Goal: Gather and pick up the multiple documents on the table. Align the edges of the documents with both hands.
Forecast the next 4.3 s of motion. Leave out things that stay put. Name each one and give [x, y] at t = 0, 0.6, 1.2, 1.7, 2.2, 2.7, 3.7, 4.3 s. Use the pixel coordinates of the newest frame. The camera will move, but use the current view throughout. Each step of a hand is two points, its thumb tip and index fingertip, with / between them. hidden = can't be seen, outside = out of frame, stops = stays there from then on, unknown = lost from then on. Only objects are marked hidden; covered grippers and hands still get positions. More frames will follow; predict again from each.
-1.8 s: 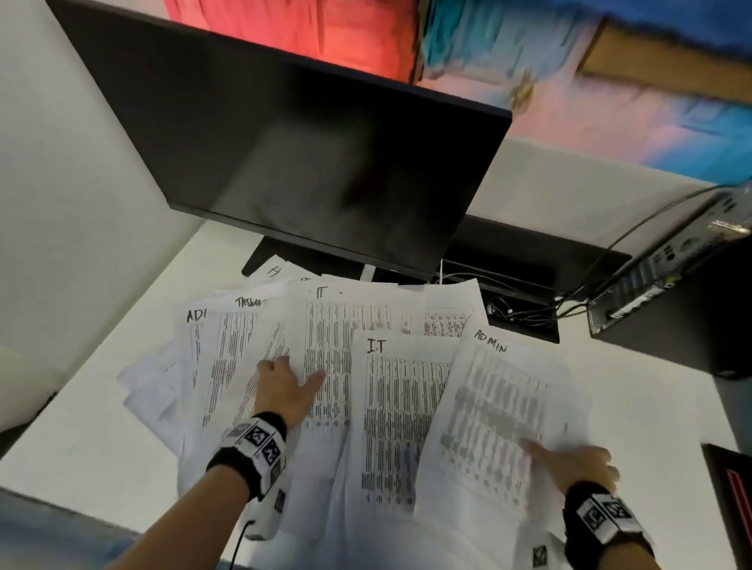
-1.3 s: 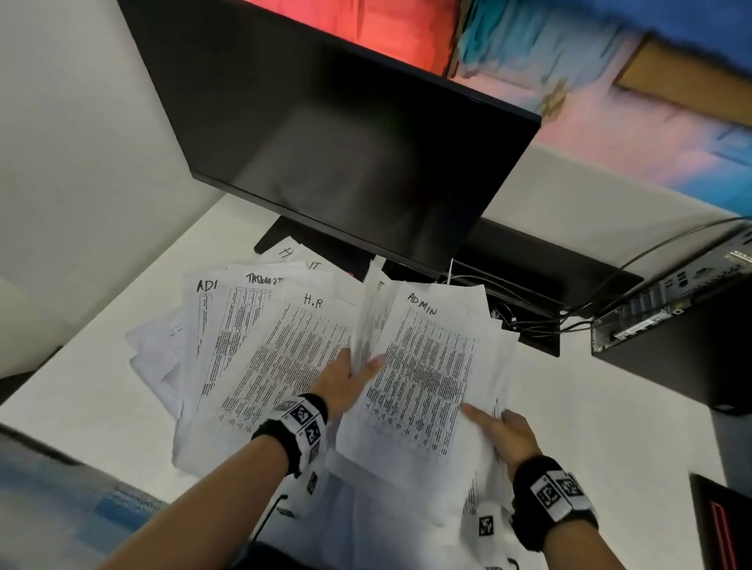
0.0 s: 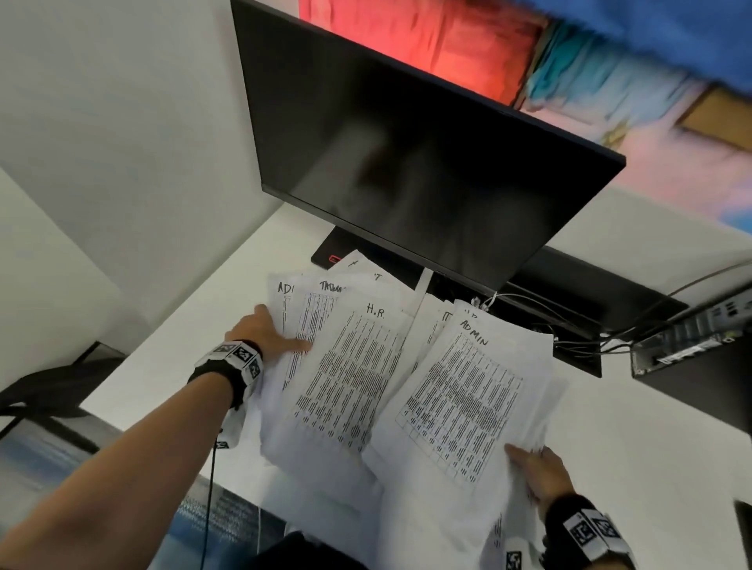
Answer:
stack of printed paper documents: [399, 394] [381, 365] [445, 403] [441, 427] [462, 440] [558, 313] [444, 251] [467, 287]
left hand: [313, 348]/[269, 322] [291, 296]/[300, 282] [407, 388]/[400, 356] [391, 376]/[336, 344] [414, 413]/[414, 387] [462, 329]/[461, 285] [389, 224]/[385, 210] [374, 267]/[372, 252]
right hand: [500, 445]/[514, 452] [501, 453]/[507, 455] [538, 423]/[514, 450] [491, 419]/[502, 426] [501, 451]/[503, 446] [577, 379]/[582, 344] [505, 339]/[508, 341] [551, 318]/[564, 294]

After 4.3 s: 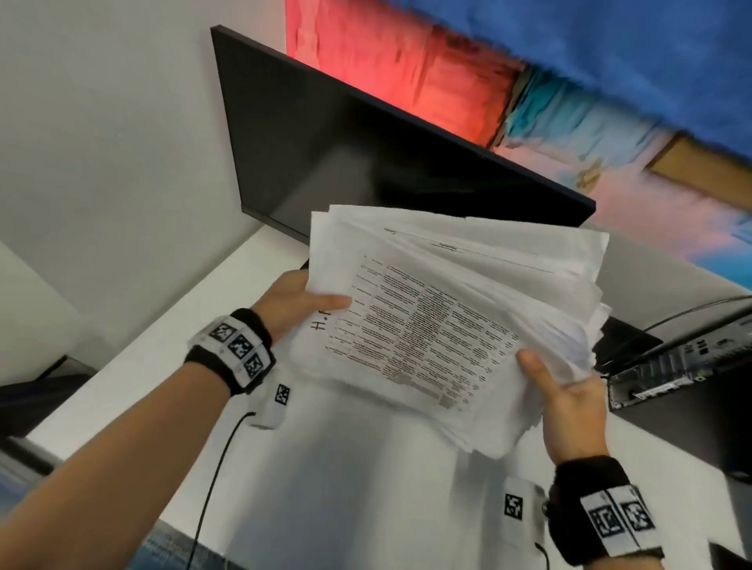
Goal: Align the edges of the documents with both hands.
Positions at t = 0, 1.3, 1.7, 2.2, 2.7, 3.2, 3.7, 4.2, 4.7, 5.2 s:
stack of printed paper documents: [441, 323] [420, 347] [423, 342] [412, 330] [425, 346] [431, 346] [426, 337] [432, 349] [432, 350] [441, 355]
left hand: [348, 299]/[348, 282] [350, 267]/[350, 287] [344, 263]/[339, 273] [362, 307]/[356, 300] [363, 324]/[360, 313] [358, 270]/[353, 290] [365, 313]/[360, 303] [371, 318]/[367, 303] [363, 280]/[359, 285] [381, 339]/[374, 305]
right hand: [524, 358]/[537, 334] [489, 388]/[510, 366] [536, 358]/[527, 359] [460, 392]/[489, 343] [475, 385]/[490, 376] [544, 359]/[529, 358] [481, 394]/[515, 358] [484, 389]/[504, 379] [498, 400]/[512, 377] [503, 404]/[515, 384]

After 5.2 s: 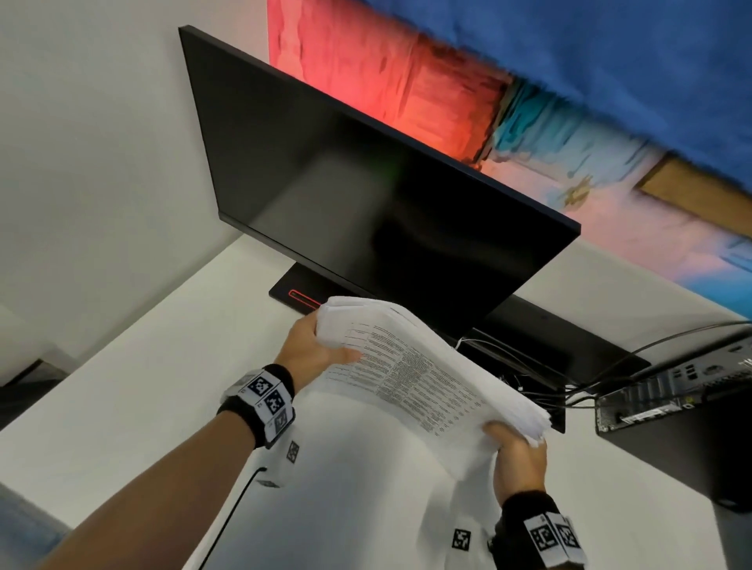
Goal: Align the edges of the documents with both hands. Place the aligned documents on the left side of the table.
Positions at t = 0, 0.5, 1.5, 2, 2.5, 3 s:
stack of printed paper documents: [421, 376] [431, 391] [439, 369] [464, 346] [431, 348] [305, 353]
left hand: [357, 359]/[351, 323] [357, 367]/[362, 339] [402, 312]/[387, 310] [414, 294]/[337, 217] [369, 363]/[359, 351] [246, 346]/[244, 352]
right hand: [484, 429]/[497, 407] [499, 444]/[504, 421] [508, 400]/[582, 378] [505, 372]/[500, 355] [437, 405]/[444, 390] [359, 401]/[366, 396]

